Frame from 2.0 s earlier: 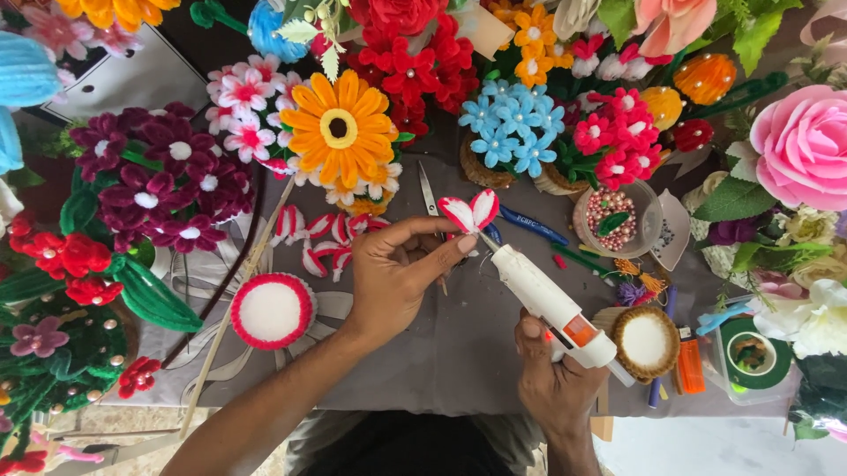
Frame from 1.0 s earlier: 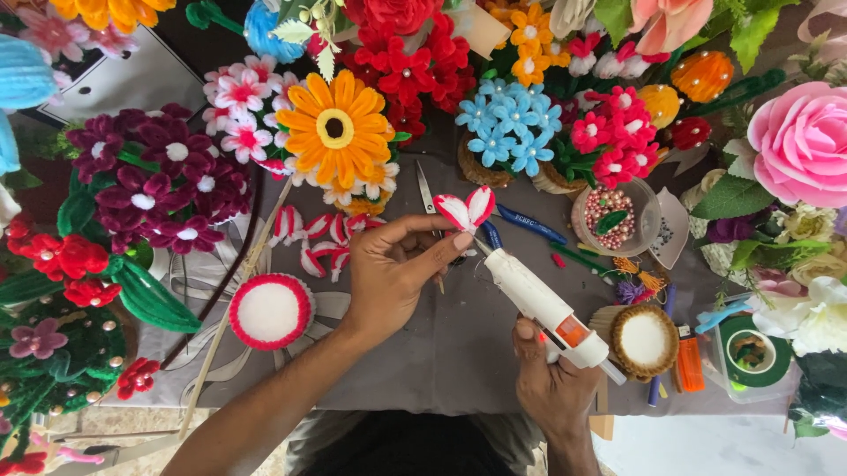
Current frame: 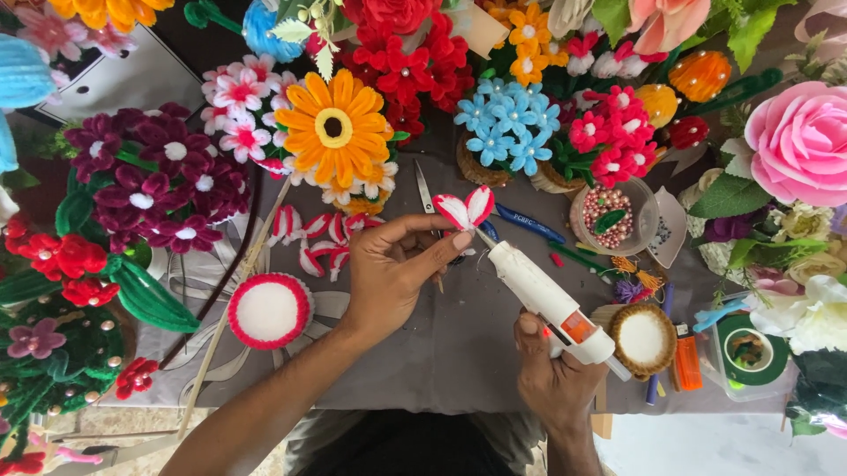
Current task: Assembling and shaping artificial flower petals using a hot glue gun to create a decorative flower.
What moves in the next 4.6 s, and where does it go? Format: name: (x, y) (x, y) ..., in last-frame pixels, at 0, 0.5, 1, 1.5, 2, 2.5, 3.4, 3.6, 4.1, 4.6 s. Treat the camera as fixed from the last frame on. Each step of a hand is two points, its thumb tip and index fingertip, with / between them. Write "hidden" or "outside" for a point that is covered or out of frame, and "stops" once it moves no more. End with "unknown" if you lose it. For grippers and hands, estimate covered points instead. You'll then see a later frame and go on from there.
white hot glue gun: (552, 303) (556, 299) (563, 296) (565, 293) (547, 289) (486, 315) (479, 322) stops
joined pair of red-and-white petals: (464, 210) (465, 213) (466, 214) (467, 214) (445, 211) (446, 209) (454, 210) (452, 207) (454, 208) (464, 208)
single red-and-white petal: hidden hidden hidden hidden (454, 254) (454, 254) (454, 254) (454, 254) (486, 243) (520, 231)
left hand: (462, 242)/(460, 225) (464, 242)/(461, 229) (465, 243)/(462, 229) (462, 242)/(462, 228) (444, 245)/(438, 230) (444, 243)/(439, 225) (451, 242)/(441, 217) (445, 241)/(437, 214) (449, 240)/(440, 211) (458, 241)/(451, 215)
right hand: (526, 324)/(534, 314) (528, 319)/(538, 317) (534, 314)/(540, 316) (534, 312)/(551, 309) (512, 310)/(514, 360) (467, 322)/(479, 358) (488, 294)/(520, 313) (475, 263)/(484, 247) (462, 261)/(467, 253) (519, 250)/(521, 249)

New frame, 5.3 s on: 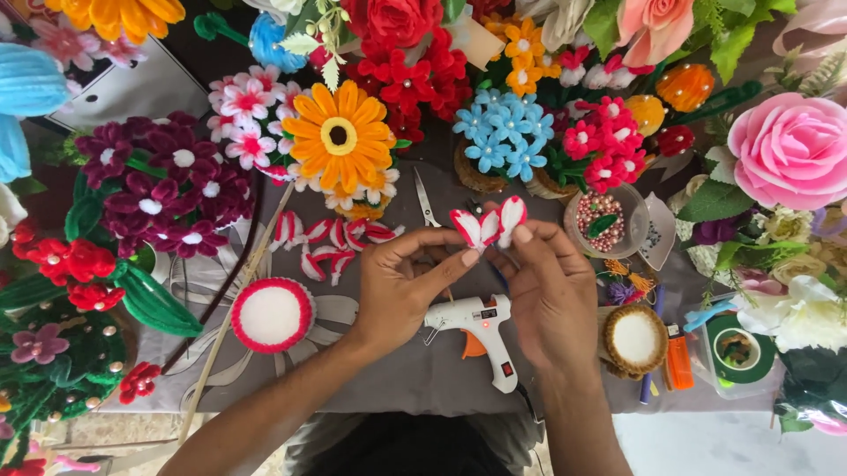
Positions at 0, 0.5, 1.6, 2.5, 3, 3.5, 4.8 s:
joined pair of red-and-white petals: (475, 229) (474, 227) (473, 241) (462, 226) (462, 224) (454, 219) (458, 215)
single red-and-white petal: (511, 218) (507, 220) (499, 223) (514, 217) hidden hidden (492, 213)
left hand: (478, 256)/(467, 240) (474, 252)/(465, 233) (464, 251)/(465, 242) (454, 232)/(454, 246) (451, 231)/(451, 245) (441, 226)/(444, 240) (451, 224)/(451, 230)
right hand: (519, 226)/(512, 226) (517, 226)/(509, 226) (508, 231)/(506, 231) (512, 238)/(515, 236) (489, 239)/(491, 239) (501, 224)/(477, 262) (489, 228)/(491, 228)

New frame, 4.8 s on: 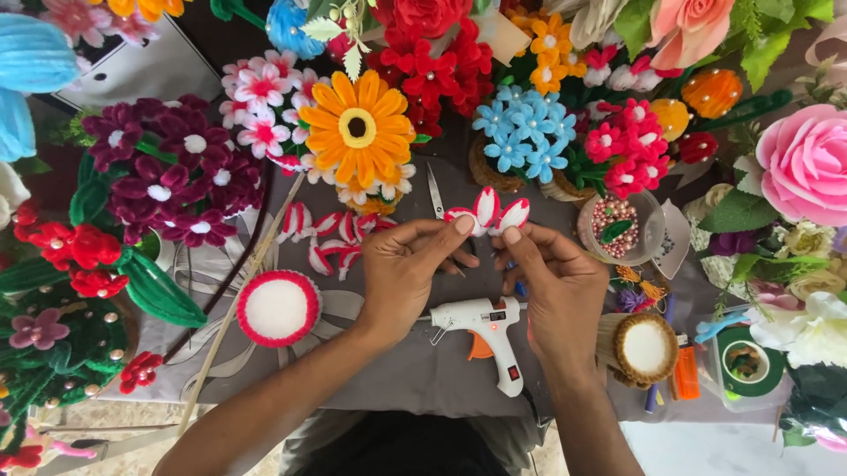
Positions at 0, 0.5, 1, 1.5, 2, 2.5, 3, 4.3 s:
joined pair of red-and-white petals: (476, 216) (480, 214) (476, 214) (477, 215) (483, 217) (488, 227) (488, 234) (479, 234)
single red-and-white petal: (513, 216) (513, 217) (510, 218) (513, 219) (517, 220) (525, 231) (525, 237) (515, 237)
left hand: (468, 225)/(467, 231) (472, 225)/(472, 225) (472, 226)/(472, 226) (478, 231)/(474, 225) (490, 245)/(480, 228) (496, 260)/(485, 241) (499, 265)/(488, 242) (485, 257)/(475, 243)
right hand: (506, 231)/(508, 230) (507, 228)/(508, 233) (502, 229)/(505, 233) (503, 234)/(507, 232) (508, 234)/(509, 235) (513, 245)/(516, 245) (511, 254)/(514, 252) (503, 257)/(508, 252)

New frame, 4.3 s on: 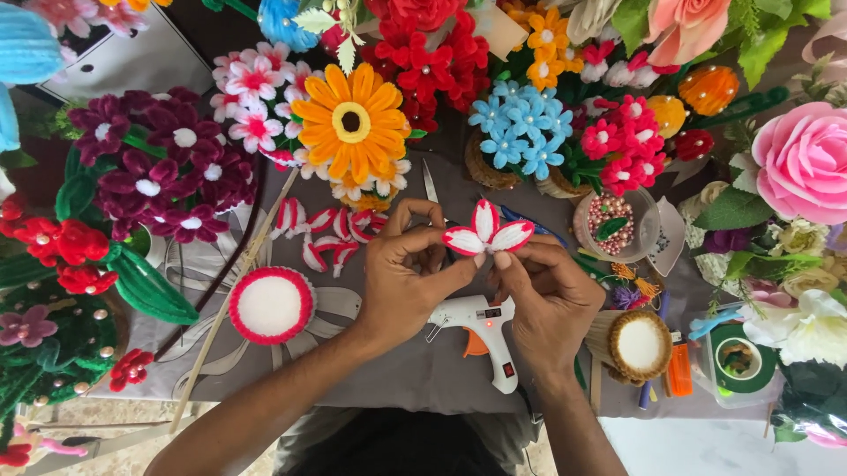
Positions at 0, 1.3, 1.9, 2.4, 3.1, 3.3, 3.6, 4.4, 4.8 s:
joined pair of red-and-white petals: (475, 231) (474, 230) (473, 231) (480, 231) (482, 227) (479, 223) (485, 223) (491, 236) (488, 244)
single red-and-white petal: (511, 235) (509, 235) (509, 237) (515, 241) (515, 245) (508, 237) (504, 235) (496, 268) (517, 272)
left hand: (481, 255)/(470, 241) (480, 255)/(469, 240) (485, 258)/(474, 239) (489, 264)/(476, 243) (485, 253)/(476, 242) (480, 249)/(476, 239) (485, 250)/(486, 249) (492, 266)/(492, 256) (495, 267)/(487, 256)
right hand: (499, 255)/(504, 250) (494, 254)/(502, 246) (498, 254)/(506, 247) (501, 256)/(509, 250) (502, 261)/(512, 247) (510, 265)/(520, 243) (500, 266)/(514, 238) (506, 262)/(510, 249) (510, 268)/(515, 250)

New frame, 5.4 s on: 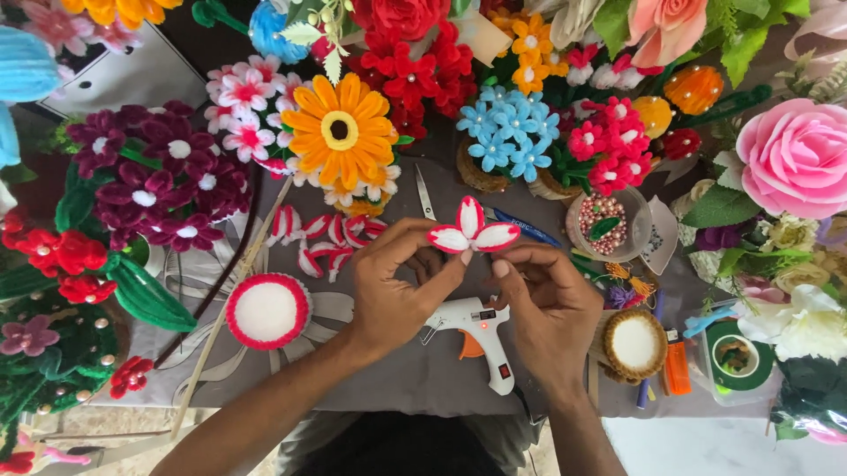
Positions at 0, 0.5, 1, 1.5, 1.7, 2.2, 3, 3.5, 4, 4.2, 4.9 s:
joined pair of red-and-white petals: (461, 230) (459, 225) (465, 237) (476, 246) (470, 246) (458, 247) stops
left hand: (465, 254)/(460, 246) (457, 246)/(455, 238) (461, 252)/(459, 251) (480, 269)/(471, 254) (470, 258)/(466, 245) (465, 250)/(458, 248) (470, 251)/(467, 248) (469, 250)/(467, 246) (469, 248)/(466, 246) stops
right hand: (498, 264)/(505, 257) (509, 256)/(494, 268) (488, 262)/(494, 248) (495, 252)/(497, 245) (489, 253)/(494, 244) (480, 257)/(483, 249) (482, 255)/(481, 245) (480, 254)/(480, 245) (479, 255)/(481, 243) (482, 256)/(488, 239) (484, 251)/(487, 239)

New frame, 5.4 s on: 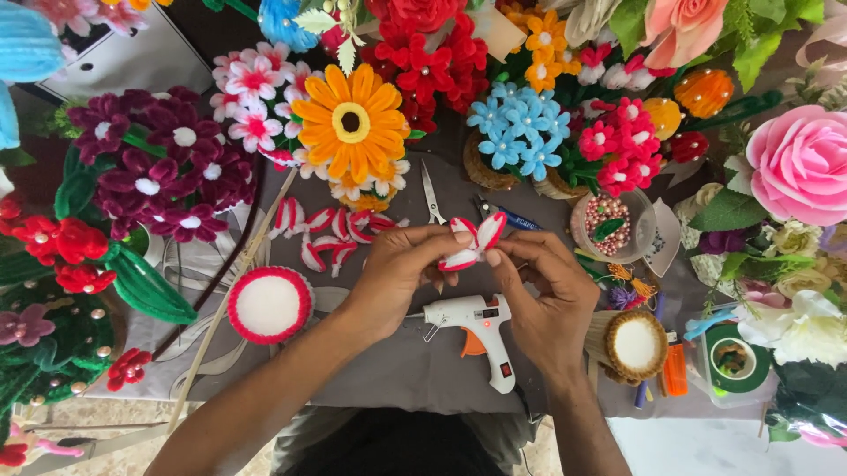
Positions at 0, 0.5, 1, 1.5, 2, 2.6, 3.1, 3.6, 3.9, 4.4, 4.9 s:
joined pair of red-and-white petals: (462, 246) (462, 245) (462, 245) (463, 248) (463, 245) (463, 254) (479, 253) (487, 244) (484, 244) (480, 241) (478, 239)
single red-and-white petal: (490, 231) (488, 226) (489, 228) (488, 229) (487, 266) (482, 276) (477, 280) (495, 227) stops
left hand: (468, 239)/(472, 243) (465, 234)/(466, 247) (468, 234)/(466, 248) (465, 237)/(468, 244) (461, 253)/(471, 248) (461, 263)/(472, 254) (460, 259)/(485, 224) (491, 267)/(485, 245) (485, 264)/(479, 245) (480, 259)/(475, 248) (480, 255)/(471, 235)
right hand: (492, 252)/(496, 239) (480, 261)/(498, 240) (483, 258)/(489, 242) (478, 271)/(504, 235) (520, 253)/(510, 251) (487, 276)/(482, 255) (489, 277)/(500, 255) (498, 256)/(508, 243) (498, 255)/(500, 243) (489, 255)/(487, 247) (491, 254)/(491, 242)

